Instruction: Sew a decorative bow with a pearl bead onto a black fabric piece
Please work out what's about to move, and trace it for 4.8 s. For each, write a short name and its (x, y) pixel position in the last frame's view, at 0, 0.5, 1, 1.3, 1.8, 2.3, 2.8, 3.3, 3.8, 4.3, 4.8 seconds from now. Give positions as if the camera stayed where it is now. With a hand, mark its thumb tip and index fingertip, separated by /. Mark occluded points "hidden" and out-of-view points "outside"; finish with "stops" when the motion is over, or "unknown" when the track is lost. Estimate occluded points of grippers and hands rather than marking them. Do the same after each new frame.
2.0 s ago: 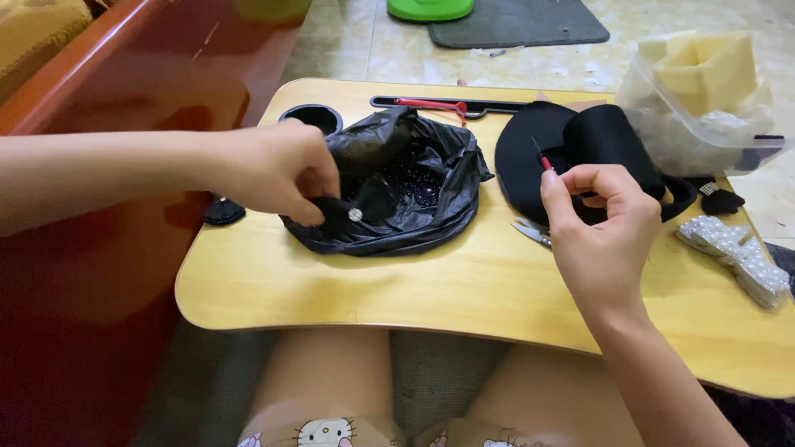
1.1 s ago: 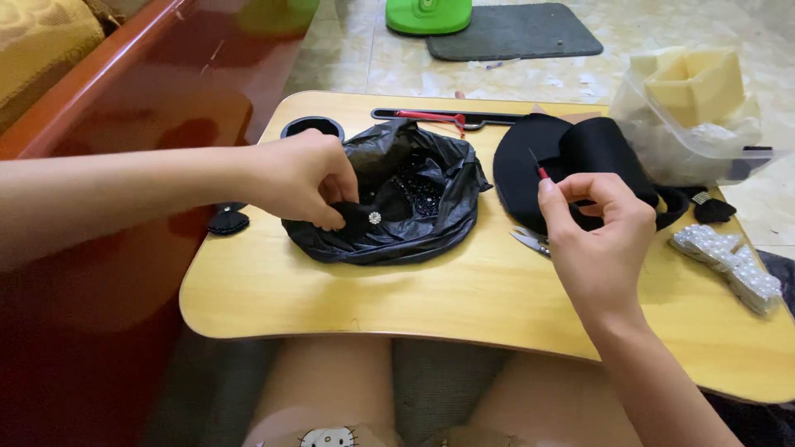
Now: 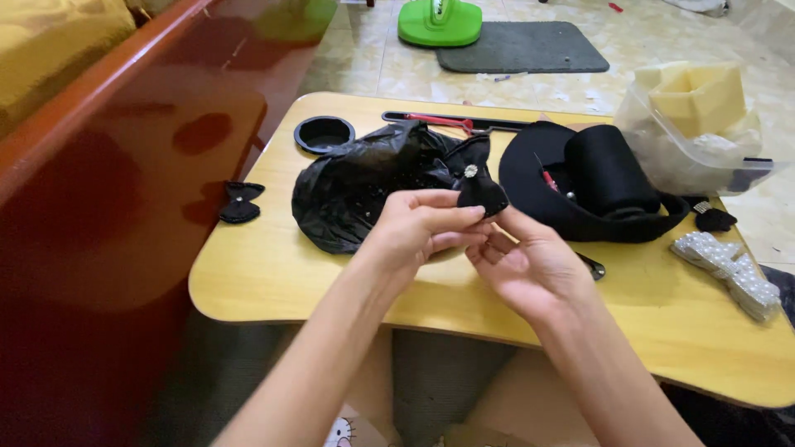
black bow with rhinestone center: (472, 173) (412, 182) (427, 213) (436, 240) (436, 230) stops
left hand: (477, 217)/(475, 206) (422, 220)/(420, 208) (442, 224)/(445, 223) (459, 235)/(454, 241) (459, 226)/(451, 230) (461, 228)/(457, 228) (464, 228)/(459, 226) stops
right hand: (499, 197)/(492, 208) (586, 160)/(573, 172) (470, 228)/(473, 213) (478, 227)/(478, 215) (519, 203)/(508, 198) (488, 226)/(486, 226) (481, 228)/(478, 225) (475, 231)/(475, 230) stops

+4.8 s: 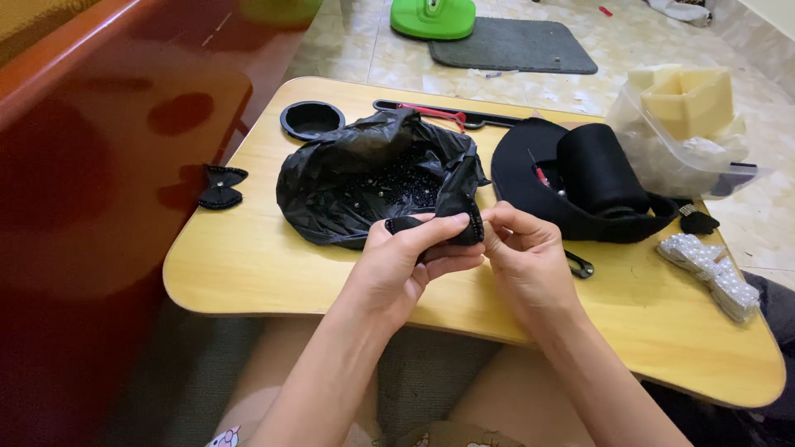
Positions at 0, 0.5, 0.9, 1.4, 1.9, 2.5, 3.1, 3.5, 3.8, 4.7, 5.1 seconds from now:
black bow with rhinestone center: (436, 223) (436, 225) (433, 224) (427, 224) (416, 227) (417, 232) (391, 223) (394, 225) (394, 225) (411, 235) (422, 245)
thin sewing needle: (482, 215) (482, 217) (479, 215) hidden hidden hidden (453, 218) (437, 230) (437, 230) (440, 222) (441, 231)
left hand: (461, 222)/(461, 222) (462, 226)/(460, 227) (464, 225)/(457, 227) (458, 226)/(449, 228) (442, 224)/(438, 225) (432, 231)/(432, 230) (411, 223)/(407, 224) (416, 225)/(416, 221) (419, 226)/(417, 224) (426, 239)/(431, 232) (431, 250)/(438, 238)
right hand: (472, 223)/(472, 220) (470, 225)/(470, 223) (466, 223)/(466, 220) (460, 234)/(462, 210) (470, 224)/(463, 193) (498, 198)/(497, 198) (463, 220)/(459, 225) (451, 239)/(447, 240) (450, 241)/(446, 240) (446, 230)/(446, 242) (447, 235)/(441, 220)

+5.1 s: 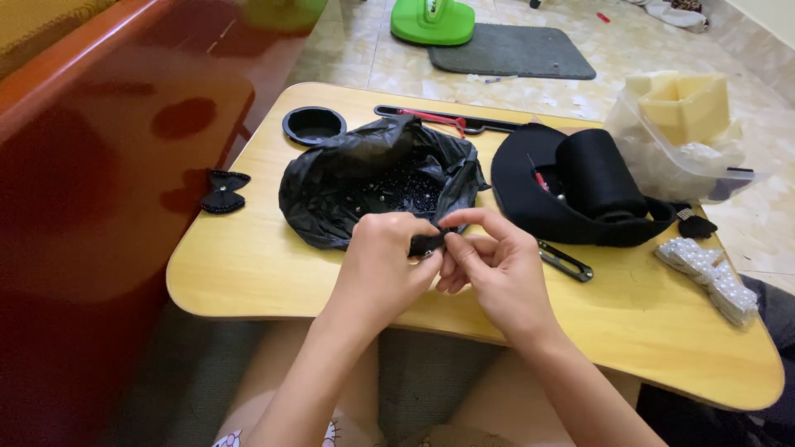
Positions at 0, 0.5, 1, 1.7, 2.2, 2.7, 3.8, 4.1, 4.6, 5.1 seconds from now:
black bow with rhinestone center: (425, 246) (420, 247) (404, 253) (426, 247) (446, 206) (430, 226) hidden hidden (390, 145) (390, 145)
thin sewing needle: (443, 232) hidden hidden hidden hidden (534, 169) (431, 193) (400, 183) (398, 196) (405, 200)
left hand: (433, 251)/(440, 239) (413, 258)/(422, 243) (411, 267)/(417, 240) (443, 266)/(427, 213) (448, 230)/(450, 253) (430, 267)/(426, 271) (365, 171)/(403, 164) (375, 166)/(378, 149) (392, 207)/(373, 147) (392, 211)/(373, 149)
right hand: (449, 237)/(443, 221) (509, 201)/(509, 205) (567, 173)/(565, 187) (454, 253)/(453, 257) (479, 218)/(476, 225) (531, 186)/(516, 196) (438, 200)/(437, 196) (408, 197)/(405, 187) (411, 208)/(406, 198) (418, 212)/(413, 203)

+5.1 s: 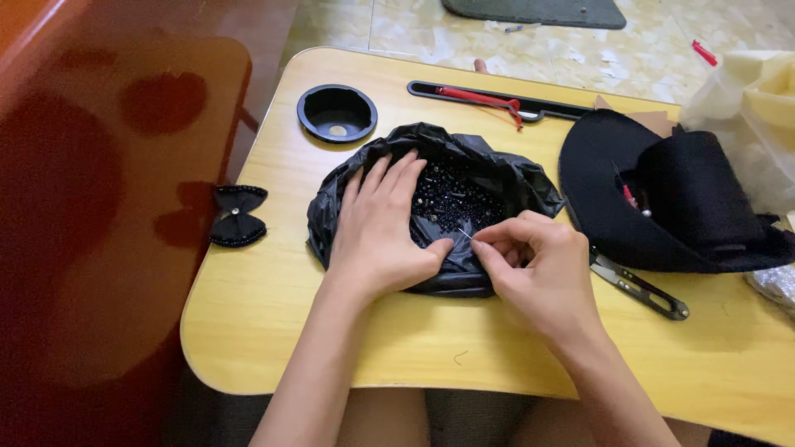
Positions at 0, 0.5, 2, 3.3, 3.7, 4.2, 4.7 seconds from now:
thin sewing needle: (466, 235) (463, 237) (450, 222) (437, 204) (438, 209) (436, 205) (441, 199)
left hand: (447, 246)/(421, 163) (447, 246)/(422, 163) (445, 254)/(411, 160) (451, 262)/(402, 169) (449, 260)/(402, 167) (451, 263)/(408, 169) (451, 264)/(419, 241)
right hand: (483, 251)/(477, 240) (481, 253)/(475, 241) (469, 239)/(461, 228) (454, 214)/(449, 207) (454, 222)/(446, 213) (454, 212)/(441, 192) (458, 212)/(452, 205)

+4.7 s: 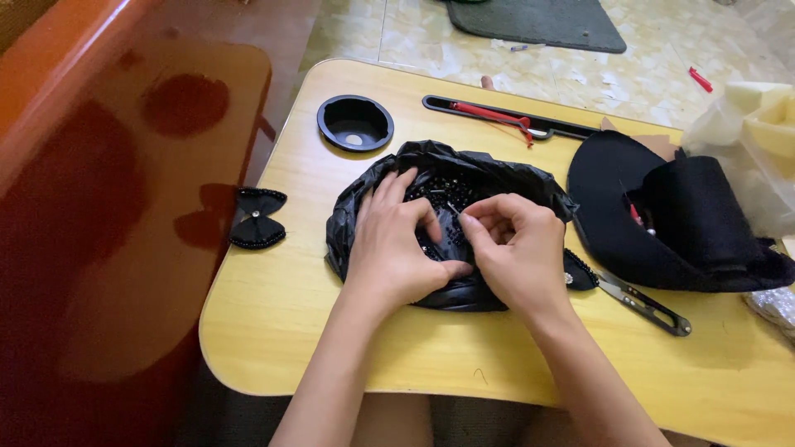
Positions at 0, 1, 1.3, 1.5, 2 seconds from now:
left hand: (463, 273)/(432, 250) (459, 270)/(427, 258) (457, 270)/(424, 258) stops
right hand: (470, 223)/(465, 216) (459, 219)/(452, 199) (462, 222)/(454, 215) (461, 222)/(456, 216) (461, 223)/(450, 195)

